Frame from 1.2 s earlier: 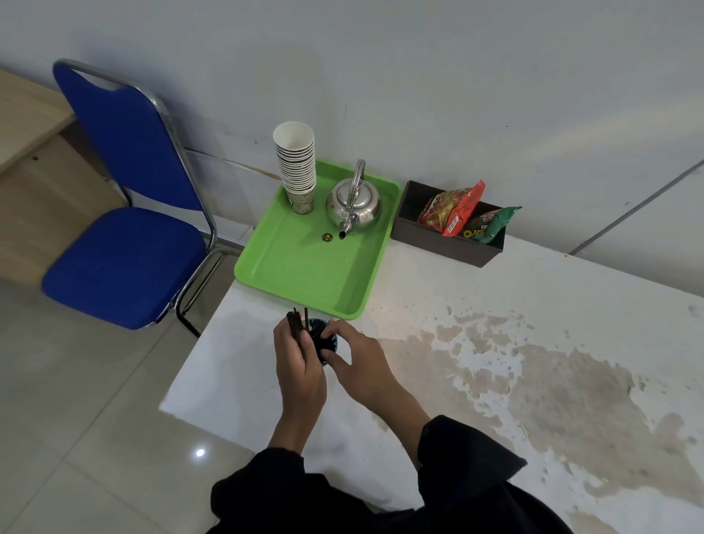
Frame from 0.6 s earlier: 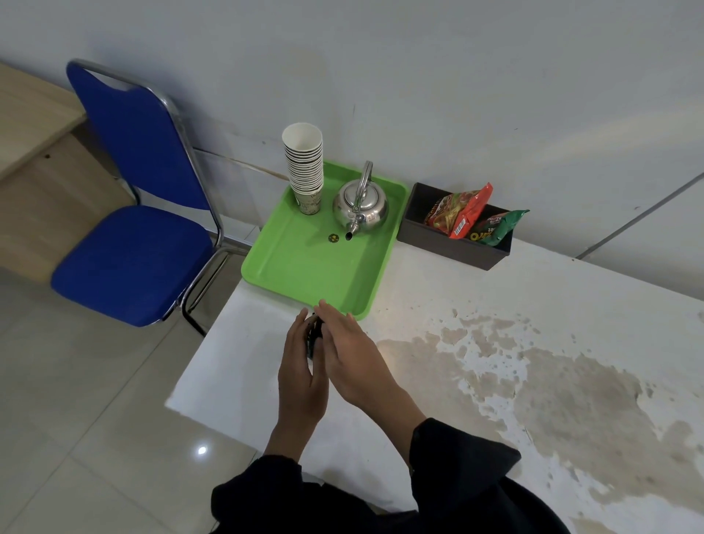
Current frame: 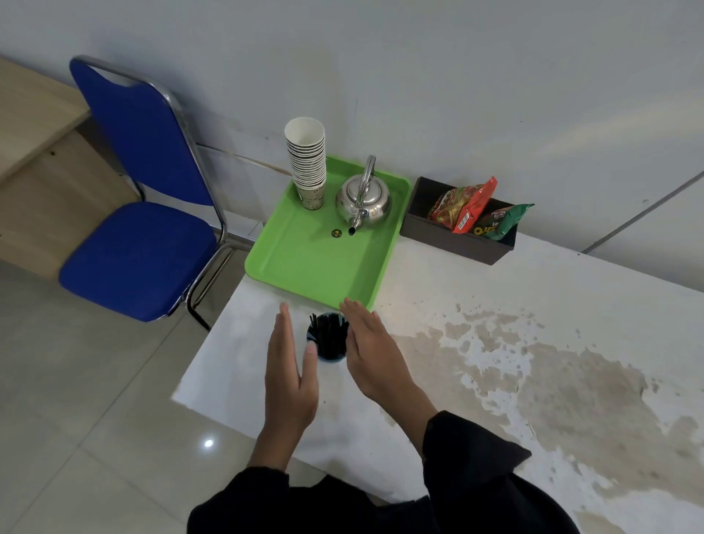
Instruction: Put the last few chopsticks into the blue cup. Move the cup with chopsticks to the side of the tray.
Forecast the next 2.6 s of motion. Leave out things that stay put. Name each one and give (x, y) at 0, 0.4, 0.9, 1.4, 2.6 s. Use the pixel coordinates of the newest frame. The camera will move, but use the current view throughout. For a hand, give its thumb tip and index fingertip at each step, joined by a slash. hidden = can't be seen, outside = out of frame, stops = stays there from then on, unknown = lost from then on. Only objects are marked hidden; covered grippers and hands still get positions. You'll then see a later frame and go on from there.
blue cup: (329, 340) (329, 340) (329, 340) (329, 340) (436, 250)
bunch of black chopsticks: (327, 331) (327, 331) (327, 331) (327, 331) (431, 244)
left hand: (308, 344)/(285, 308) (316, 338)/(309, 301) (320, 339)/(314, 305) (331, 340)/(312, 303) (452, 269)/(425, 238)
right hand: (351, 328)/(342, 301) (343, 344)/(334, 311) (343, 348)/(328, 316) (348, 335)/(348, 305) (483, 289)/(481, 263)

